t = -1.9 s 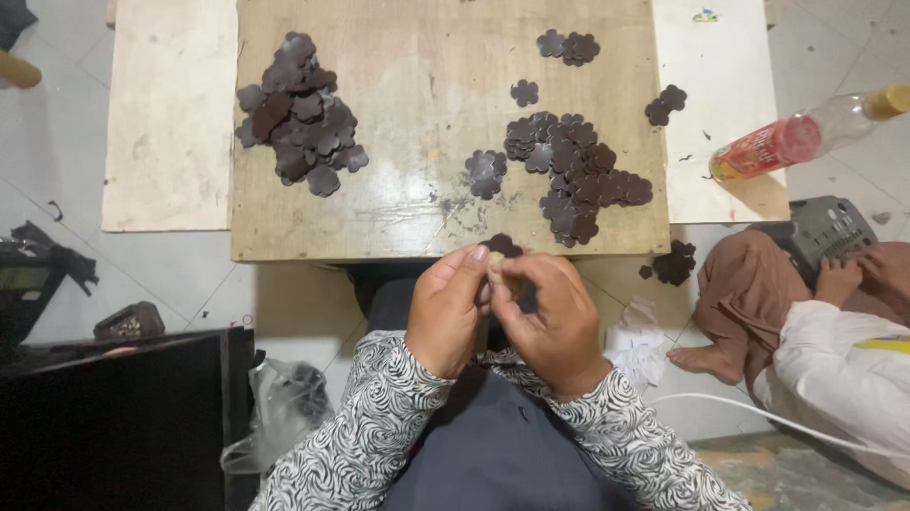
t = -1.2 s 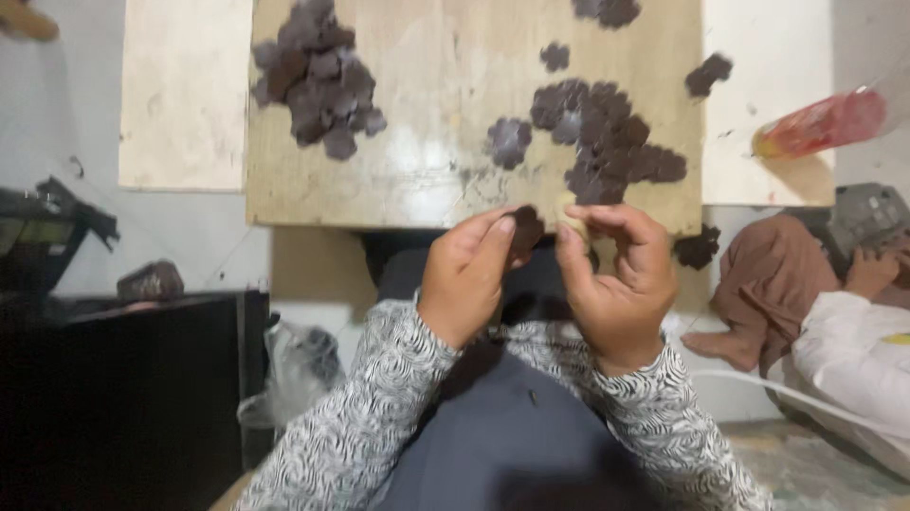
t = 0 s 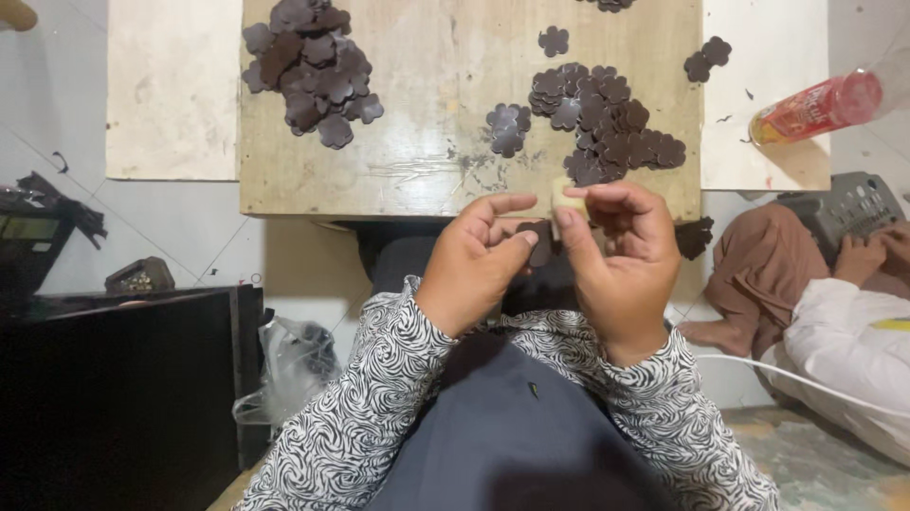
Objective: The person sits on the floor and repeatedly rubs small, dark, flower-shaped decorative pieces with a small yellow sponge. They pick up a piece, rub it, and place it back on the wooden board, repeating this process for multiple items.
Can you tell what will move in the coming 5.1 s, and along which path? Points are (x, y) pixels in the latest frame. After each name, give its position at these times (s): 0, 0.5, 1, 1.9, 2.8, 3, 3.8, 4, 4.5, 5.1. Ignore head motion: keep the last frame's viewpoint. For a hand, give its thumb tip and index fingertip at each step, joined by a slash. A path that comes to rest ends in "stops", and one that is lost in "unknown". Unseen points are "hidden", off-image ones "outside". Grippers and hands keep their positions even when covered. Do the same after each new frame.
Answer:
small yellow sponge: (566, 203) (551, 219) (564, 200) (571, 203) (524, 219) (512, 233) (515, 223) (518, 225) (550, 255) (551, 246)
dark brown flower-shaped piece: (535, 241) (516, 225) (525, 217) (524, 226) (509, 216) (507, 221) (506, 225) (494, 218) (312, 109) hidden
left hand: (530, 238)/(534, 201) (527, 238)/(505, 176) (513, 229)/(522, 195) (513, 242)/(528, 209) (495, 217)/(525, 198) (482, 214)/(521, 196) (477, 210)/(514, 205) (477, 206)/(496, 197) (351, 106)/(288, 114) (473, 138)/(445, 129)
right hand: (570, 216)/(599, 191) (548, 232)/(576, 198) (565, 216)/(593, 193) (568, 205)/(595, 181) (529, 241)/(547, 225) (514, 248)/(530, 225) (521, 240)/(531, 216) (527, 251)/(536, 232) (557, 250)/(569, 235) (568, 241)/(575, 228)

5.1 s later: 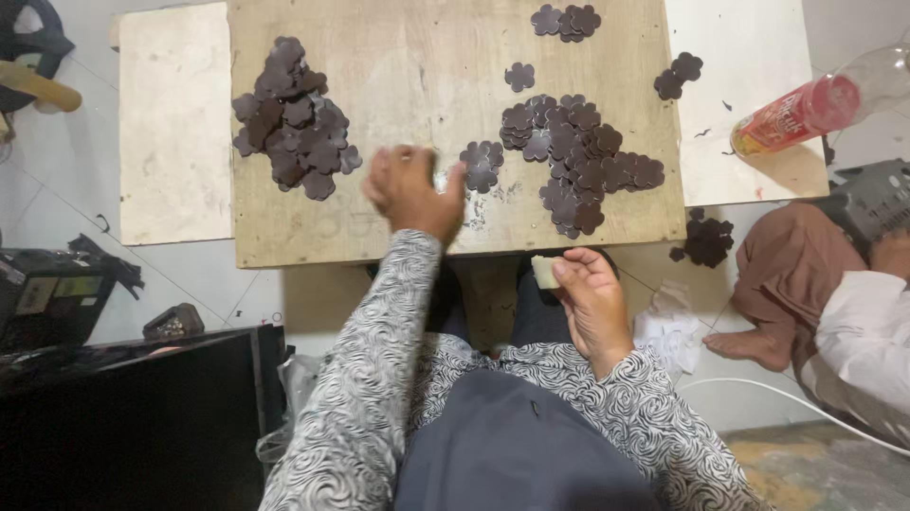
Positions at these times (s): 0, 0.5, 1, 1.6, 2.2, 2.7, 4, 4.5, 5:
small yellow sponge: (546, 271) (536, 268) (472, 249) (521, 239) (515, 264) (523, 260) (544, 257) (549, 243) (562, 251)
dark brown flower-shaped piece: (481, 173) (481, 199) (466, 260) (473, 269) (492, 259) (488, 260) (511, 284) (515, 284) (507, 272)
left hand: (459, 173)/(432, 166) (494, 199)/(479, 182) (489, 257)/(503, 238) (480, 271)/(497, 242) (505, 261)/(525, 238) (497, 261)/(518, 241) (521, 284)/(537, 270) (520, 285)/(534, 267) (532, 272)/(531, 254)
right hand: (563, 265)/(569, 251) (551, 262)/(556, 250) (491, 253)/(490, 234) (524, 237)/(546, 208) (524, 279)/(540, 260) (529, 271)/(547, 254) (538, 265)/(562, 239) (551, 255)/(575, 230) (572, 260)/(600, 229)

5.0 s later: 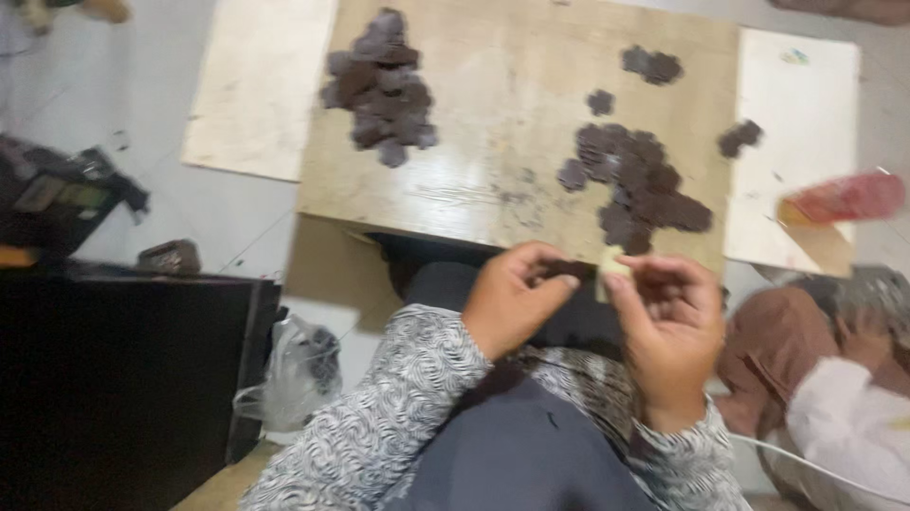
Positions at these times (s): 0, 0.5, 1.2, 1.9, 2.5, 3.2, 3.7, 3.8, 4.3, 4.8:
small yellow sponge: (611, 268) (591, 263) (562, 281) (586, 272) (573, 276) (585, 275) (586, 274) (572, 277) (550, 284) (553, 285)
dark brown flower-shaped piece: (566, 273) (552, 273) (552, 291) (564, 288) (556, 282) (553, 277) (555, 278) (552, 285) hidden hidden
left hand: (570, 283)/(571, 267) (551, 278)/(564, 270) (565, 299)/(586, 289) (550, 304)/(573, 274) (549, 277)/(576, 268) (535, 264)/(565, 265) (551, 295)/(569, 267) (556, 295)/(577, 273) (556, 294)/(570, 266) (562, 313)/(587, 291)
right hand: (619, 278)/(653, 256) (592, 270)/(618, 250) (575, 292)/(592, 277) (601, 278)/(609, 262) (587, 290)/(608, 277) (588, 283)/(606, 269) (585, 281)/(604, 266) (573, 290)/(596, 275) (557, 292)/(577, 277) (564, 295)/(583, 279)

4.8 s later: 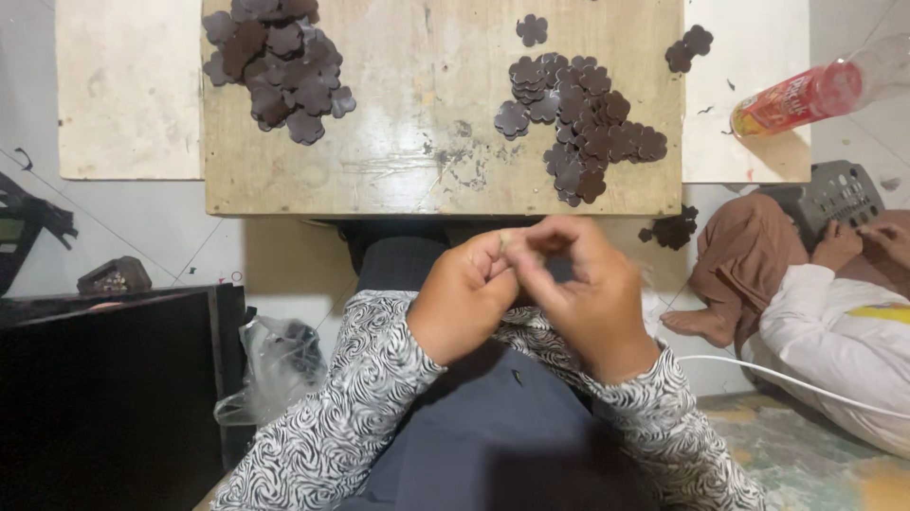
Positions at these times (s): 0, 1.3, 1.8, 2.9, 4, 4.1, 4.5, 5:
small yellow sponge: (509, 246) (551, 215) (527, 226) (560, 211) (504, 241) (511, 229) (520, 225) (547, 223)
dark brown flower-shaped piece: hidden (517, 238) (506, 231) (516, 235) (506, 222) (501, 222) (504, 231) (515, 234)
left hand: (526, 272)/(548, 243) (494, 233)/(518, 223) (502, 244)/(524, 211) (504, 249)/(524, 220) (499, 232)/(525, 220) (497, 233)/(522, 223) (505, 237)/(527, 223) (504, 247)/(524, 226)
right hand: (523, 254)/(539, 234) (555, 234)/(582, 207) (536, 247)/(537, 237) (560, 219)/(591, 201) (524, 255)/(542, 239) (520, 248)/(540, 226) (532, 235)/(549, 222) (545, 224)/(567, 208)

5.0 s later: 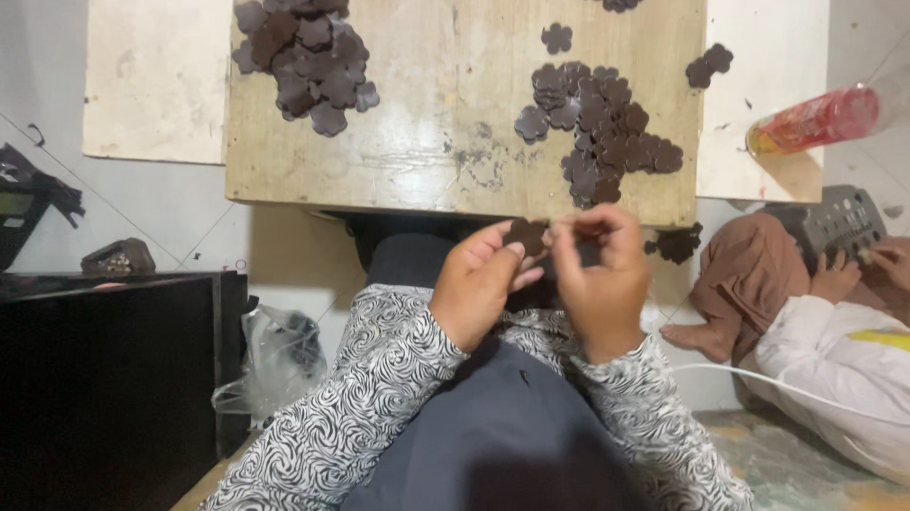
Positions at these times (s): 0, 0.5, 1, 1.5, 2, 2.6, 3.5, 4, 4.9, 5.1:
small yellow sponge: (560, 227) (551, 227) (526, 234) (530, 229) (552, 224) (565, 227) (566, 225) (548, 243) (537, 237) (523, 233)
dark brown flower-shaped piece: (526, 237) (521, 230) (520, 230) (522, 242) (531, 252) (520, 242) (522, 243) (521, 238) (520, 255) (514, 256)
left hand: (515, 249)/(536, 229) (512, 241)/(534, 225) (522, 239)/(543, 222) (526, 253)/(546, 243) (521, 259)/(544, 239) (512, 251)/(535, 230) (515, 252)/(527, 237) (522, 249)/(534, 238) (526, 267)/(542, 264) (520, 271)/(535, 262)
right hand: (559, 228)/(581, 214) (553, 240)/(577, 227) (538, 250)/(554, 240) (542, 243)/(564, 229) (555, 237)/(581, 215) (577, 230)/(599, 210) (577, 231)/(586, 212) (548, 249)/(553, 229) (558, 260)/(557, 237) (536, 248)/(539, 228)

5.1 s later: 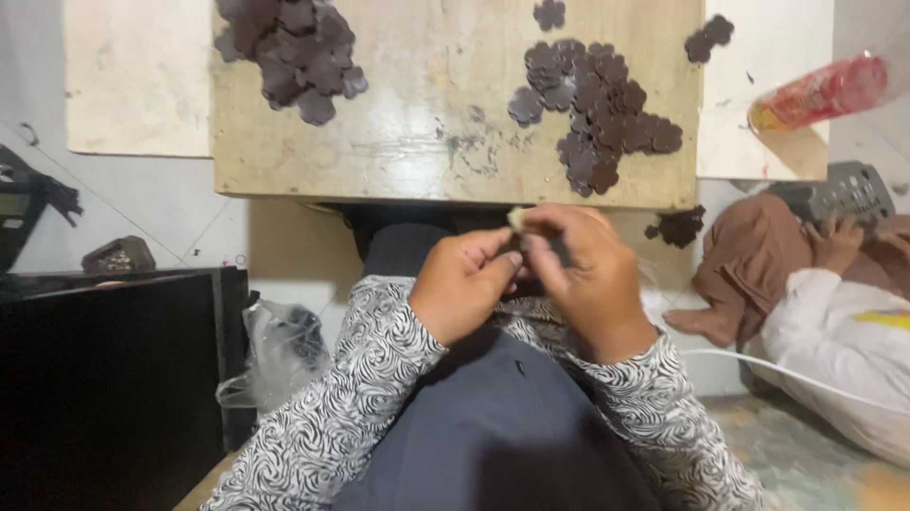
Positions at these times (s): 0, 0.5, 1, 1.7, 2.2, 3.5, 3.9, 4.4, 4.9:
small yellow sponge: (519, 220) (519, 219) (552, 217) (545, 225) (519, 232) (514, 234) (501, 230) (523, 227) (540, 235)
dark brown flower-shaped piece: (512, 244) (513, 245) (524, 235) (507, 221) (500, 218) (508, 227) (504, 226) (499, 225) (321, 71)
left hand: (518, 259)/(533, 250) (522, 258)/(540, 249) (517, 247)/(537, 226) (489, 222)/(519, 208) (484, 218)/(514, 206) (506, 241)/(525, 206) (504, 250)/(521, 206) (490, 238)/(506, 203) (344, 80)/(302, 56)
right hand: (533, 235)/(536, 215) (529, 229)/(548, 203) (555, 217)/(575, 194) (549, 242)/(573, 219) (531, 251)/(548, 230) (524, 248)/(539, 228) (513, 242)/(532, 221) (539, 239)/(553, 224) (547, 234)/(560, 223)

